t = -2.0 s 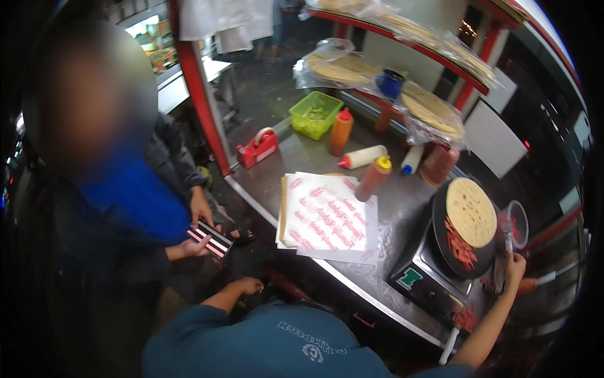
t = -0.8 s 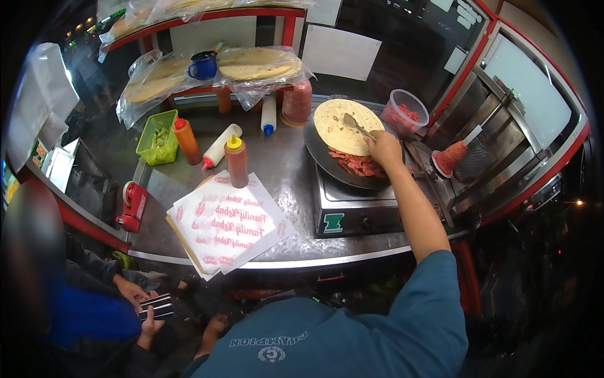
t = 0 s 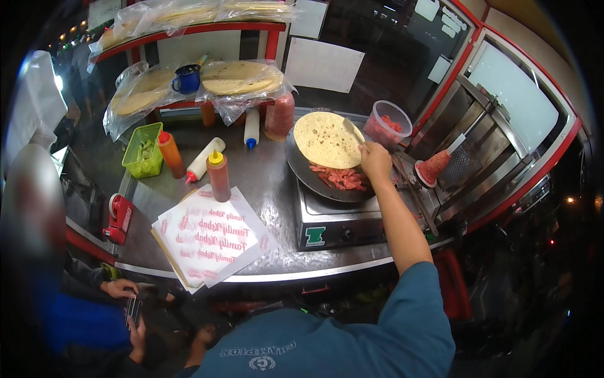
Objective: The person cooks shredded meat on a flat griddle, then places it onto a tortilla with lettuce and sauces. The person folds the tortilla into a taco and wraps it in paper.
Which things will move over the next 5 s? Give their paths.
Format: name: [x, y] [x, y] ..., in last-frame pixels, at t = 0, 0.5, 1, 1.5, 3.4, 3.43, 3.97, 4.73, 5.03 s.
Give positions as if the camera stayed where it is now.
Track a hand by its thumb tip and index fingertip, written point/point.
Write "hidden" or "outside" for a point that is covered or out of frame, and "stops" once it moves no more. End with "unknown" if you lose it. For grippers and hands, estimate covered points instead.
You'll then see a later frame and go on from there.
metal tongs: [357, 135] [390, 133] [362, 105] [269, 183] [371, 190] [374, 192] [401, 162] [376, 174] [363, 141]
toasted round tortilla: [328, 140] [328, 140] [341, 113] [228, 196] [217, 233] stops
batch of shredded red meat: [340, 178] [340, 178] [340, 178] [340, 178] [335, 168] [339, 169] [343, 162] [336, 161] [338, 154]
left hand: [214, 328]/[214, 330] [211, 332]/[211, 334] [208, 308]/[214, 312] [231, 293]/[224, 281] [268, 311]/[274, 302] [269, 311]/[276, 302] [270, 310]/[271, 303] [261, 328]/[253, 319] [262, 320]/[258, 311]
right hand: [362, 148]/[366, 146] [398, 143]/[395, 153] [380, 118]/[378, 120] [289, 205]/[287, 199] [389, 198]/[390, 184] [386, 198]/[388, 185] [405, 179]/[405, 180] [389, 176]/[386, 184] [373, 155]/[377, 152]

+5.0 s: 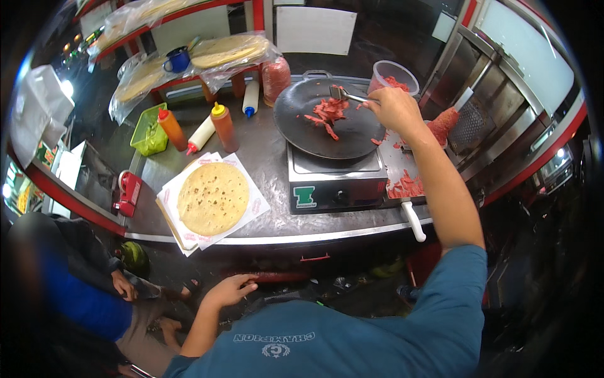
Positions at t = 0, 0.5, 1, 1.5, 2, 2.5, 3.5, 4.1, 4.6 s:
metal tongs: [353, 96] [348, 95] [354, 111] [379, 137] [386, 128] [384, 148] [409, 158] [415, 170] [415, 170]
left hand: [256, 287]/[255, 278] [248, 273]/[251, 262] [262, 282]/[266, 270] [217, 270]/[221, 262] [131, 68]/[131, 64] [133, 50]/[131, 51] [152, 226]/[159, 212] [259, 239]/[236, 229] [217, 233]/[230, 225]
right hand: [364, 110]/[371, 108] [362, 105]/[366, 119] [373, 116]/[378, 121] [400, 151]/[403, 138] [393, 152]/[398, 148] [397, 145]/[396, 162] [411, 169]/[418, 167] [308, 215]/[313, 201] [250, 259]/[246, 249]

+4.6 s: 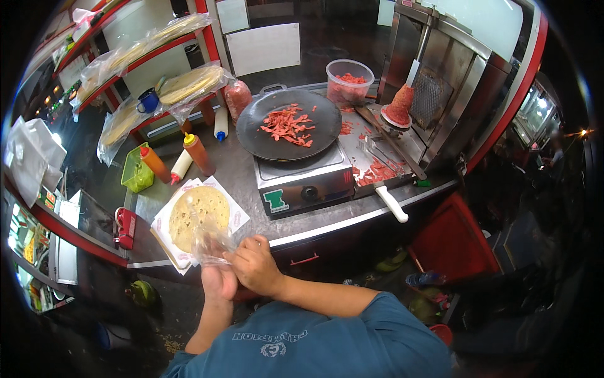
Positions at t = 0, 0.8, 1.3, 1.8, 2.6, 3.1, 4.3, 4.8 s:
metal tongs: [377, 153] [377, 153] [377, 153] [340, 107] [300, 107] [358, 135] [373, 154] [297, 85]
long wooden spatula: [389, 140] [389, 140] [389, 140] [389, 140] [389, 140] [389, 140] [257, 143] [255, 166]
left hand: [201, 247]/[211, 238] [180, 178]/[203, 139] [198, 216]/[223, 202] [267, 296]/[291, 288] [221, 282]/[238, 273] [254, 281]/[270, 280] [279, 193]/[280, 194] [253, 205]/[252, 202]
right hand: [231, 264]/[225, 255] [232, 232]/[223, 225] [343, 181]/[345, 175] [359, 113]/[366, 126] [311, 108]/[322, 109] [366, 144]/[374, 135] [384, 168]/[386, 158] [307, 90]/[309, 103]

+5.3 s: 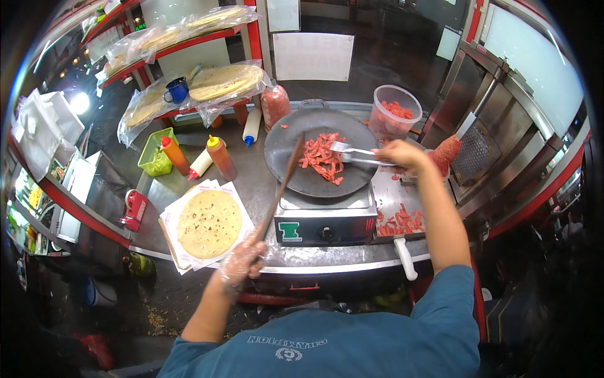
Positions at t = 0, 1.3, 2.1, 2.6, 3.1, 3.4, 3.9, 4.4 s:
metal tongs: [355, 153] [351, 149] [389, 186] [407, 206] [408, 194] [407, 189] [407, 210] [402, 215]
long wooden spatula: [279, 194] [290, 197] [260, 205] [260, 193] [260, 193] [272, 199] [273, 183] [252, 172]
batch of shredded red meat: [323, 156] [332, 166] [320, 179] [320, 179] [320, 179] [329, 159] stops
left hand: [259, 244]/[257, 225] [258, 239]/[263, 224] [245, 239]/[250, 220] [237, 227]/[247, 203] [232, 229]/[241, 206] [232, 232]/[241, 208] [237, 220]/[247, 198] [226, 205]/[229, 184]
right hand: [375, 153]/[379, 160] [363, 151]/[374, 162] [372, 171]/[377, 169] [413, 214]/[418, 210] [407, 198]/[415, 193] [411, 203]/[419, 197] [403, 239]/[406, 231] [397, 246]/[400, 237]

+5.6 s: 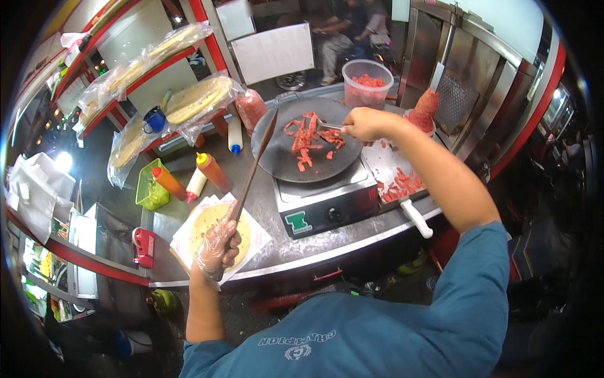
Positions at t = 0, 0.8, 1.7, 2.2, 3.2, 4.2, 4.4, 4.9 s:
metal tongs: [328, 126] [330, 145] [365, 123] [378, 116] [383, 130] [412, 181] [416, 176] [395, 180]
long wooden spatula: [249, 181] [286, 187] [298, 174] [253, 232] [236, 228] [292, 180] [282, 175] [274, 171]
left hand: [235, 225]/[238, 210] [267, 231]/[270, 215] [278, 221]/[276, 200] [259, 303]/[245, 280] [254, 306]/[237, 285] [276, 235]/[266, 214] [264, 223]/[260, 200] [258, 203]/[258, 185]
right hand: [347, 131]/[354, 136] [344, 154]/[349, 150] [397, 107]/[397, 106] [381, 105]/[382, 102] [385, 119]/[386, 118] [418, 201]/[418, 192] [421, 202]/[421, 191] [401, 205]/[407, 188]

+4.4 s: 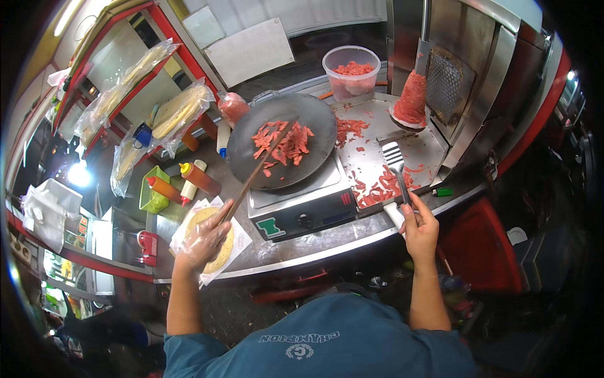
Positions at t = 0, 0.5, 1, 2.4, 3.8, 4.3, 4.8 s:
metal tongs: [399, 175] [366, 182] [285, 132] [335, 128] [381, 187] [371, 182] [384, 186]
long wooden spatula: [251, 178] [245, 174] [236, 189] [246, 184] [249, 191] [255, 174] [241, 173]
left hand: [233, 226]/[232, 203] [229, 206]/[233, 187] [222, 220]/[230, 204] [238, 227]/[244, 204] [232, 234]/[233, 213] [235, 213]/[237, 190] [226, 212]/[227, 192]
right hand: [404, 205]/[406, 192] [372, 211]/[381, 192] [301, 137]/[300, 132] [348, 126]/[354, 127] [387, 216]/[386, 206] [377, 215]/[375, 206] [385, 217]/[383, 207]

